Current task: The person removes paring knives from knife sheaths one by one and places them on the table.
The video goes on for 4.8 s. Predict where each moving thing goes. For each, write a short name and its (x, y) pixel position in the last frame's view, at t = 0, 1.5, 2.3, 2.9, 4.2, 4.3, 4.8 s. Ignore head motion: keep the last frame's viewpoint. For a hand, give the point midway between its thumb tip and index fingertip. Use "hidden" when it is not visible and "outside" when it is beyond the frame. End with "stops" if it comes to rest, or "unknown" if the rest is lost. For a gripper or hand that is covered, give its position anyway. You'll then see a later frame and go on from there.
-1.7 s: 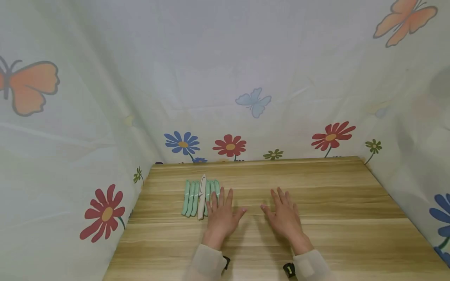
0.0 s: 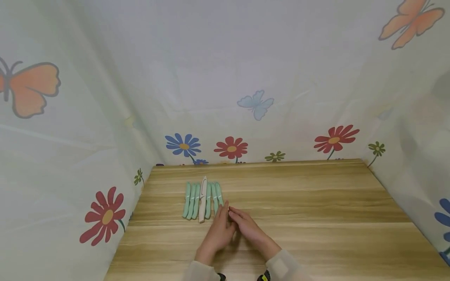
mint green paring knife: (220, 199) (225, 202) (233, 203) (243, 210) (258, 216) stops
mint green knife sheath: (218, 190) (223, 192) (230, 193) (241, 195) (256, 200) stops
left hand: (235, 209) (228, 203) (236, 206) (248, 214) (261, 223) stops
right hand: (233, 207) (234, 209) (244, 209) (249, 212) (262, 220) stops

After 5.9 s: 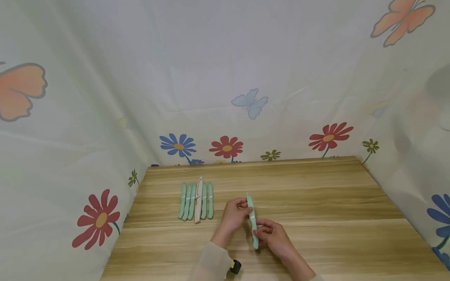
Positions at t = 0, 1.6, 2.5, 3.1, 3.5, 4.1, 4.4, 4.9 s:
mint green paring knife: (253, 221) (251, 229) (251, 234) (254, 230) (256, 223) (258, 219) (260, 216) (263, 215)
mint green knife sheath: (250, 205) (247, 204) (238, 200) (241, 208) (248, 215) (252, 221) (255, 223) (258, 223)
left hand: (254, 203) (250, 200) (241, 196) (245, 203) (252, 211) (256, 217) (259, 219) (263, 219)
right hand: (257, 224) (253, 234) (254, 237) (256, 232) (259, 226) (262, 221) (263, 219) (267, 217)

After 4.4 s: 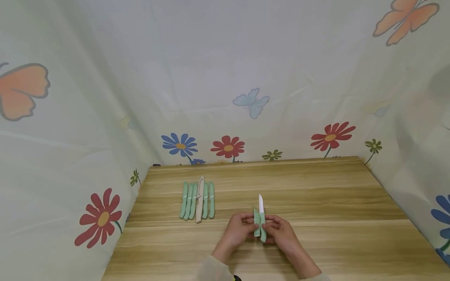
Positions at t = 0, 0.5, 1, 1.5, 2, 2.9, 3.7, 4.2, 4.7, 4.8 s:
mint green paring knife: (262, 216) (265, 215) (272, 213) (276, 210) (281, 206) (280, 200) (279, 194) (279, 188) stops
mint green knife sheath: (257, 222) (260, 223) (267, 220) (271, 215) (271, 212) (275, 203) (275, 196) (275, 192) stops
left hand: (260, 219) (264, 218) (270, 216) (274, 216) (273, 215) (275, 208) (276, 201) (277, 197) stops
right hand: (265, 219) (269, 217) (275, 215) (279, 214) (284, 210) (284, 202) (284, 196) (284, 191) stops

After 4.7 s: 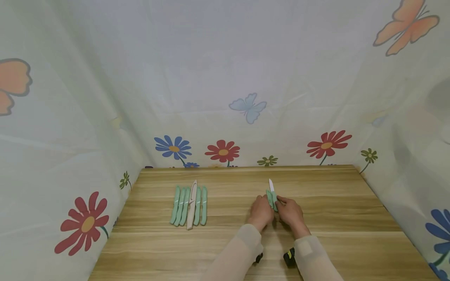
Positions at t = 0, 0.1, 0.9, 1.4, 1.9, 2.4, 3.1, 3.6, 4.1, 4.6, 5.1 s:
mint green paring knife: (204, 206) (204, 206) (204, 206) (204, 206) (204, 206) (204, 206) (204, 204) (210, 208) (215, 212) (225, 216) (236, 220)
mint green knife sheath: (204, 194) (204, 194) (204, 194) (204, 194) (204, 194) (204, 194) (204, 195) (210, 197) (213, 200) (223, 203) (234, 205)
left hand: (272, 203) (271, 202) (260, 204) (247, 212) (227, 210) (216, 209) (215, 209) (213, 208) (217, 210) (230, 215) (239, 220)
right hand: (280, 197) (280, 196) (275, 209) (253, 215) (238, 214) (223, 211) (217, 212) (222, 213) (228, 213) (233, 216) (240, 221)

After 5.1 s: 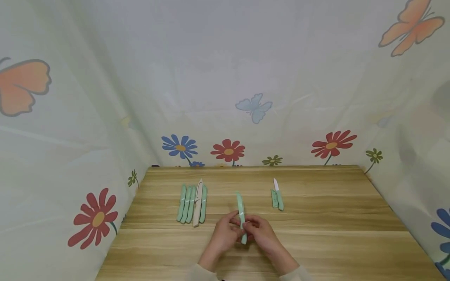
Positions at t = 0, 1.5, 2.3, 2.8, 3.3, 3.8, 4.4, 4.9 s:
mint green paring knife: (242, 218) (255, 224) (253, 227) (252, 228) (252, 228) (251, 228) (251, 233) (251, 237)
mint green knife sheath: (240, 204) (253, 207) (251, 210) (250, 212) (250, 210) (249, 209) (245, 206) (236, 199)
left hand: (245, 218) (258, 225) (255, 215) (253, 209) (253, 209) (252, 207) (248, 202) (240, 196)
right hand: (246, 219) (258, 226) (257, 230) (256, 231) (255, 231) (255, 232) (255, 236) (254, 239)

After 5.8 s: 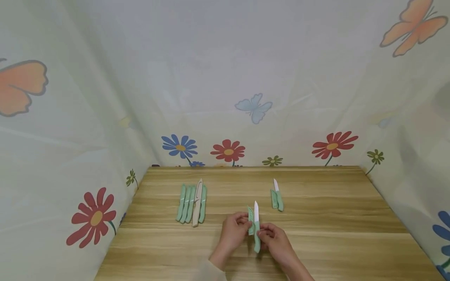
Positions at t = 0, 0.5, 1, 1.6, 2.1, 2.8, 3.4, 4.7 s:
mint green paring knife: (257, 226) (259, 222) (260, 220) (260, 218) (259, 214) (260, 208) (258, 204) (258, 194)
mint green knife sheath: (251, 222) (252, 224) (254, 226) (255, 225) (254, 222) (254, 214) (254, 209) (254, 197)
left hand: (254, 217) (256, 220) (257, 222) (256, 223) (256, 219) (255, 214) (255, 212) (257, 202)
right hand: (260, 227) (262, 223) (263, 220) (263, 220) (264, 219) (264, 211) (263, 207) (263, 199)

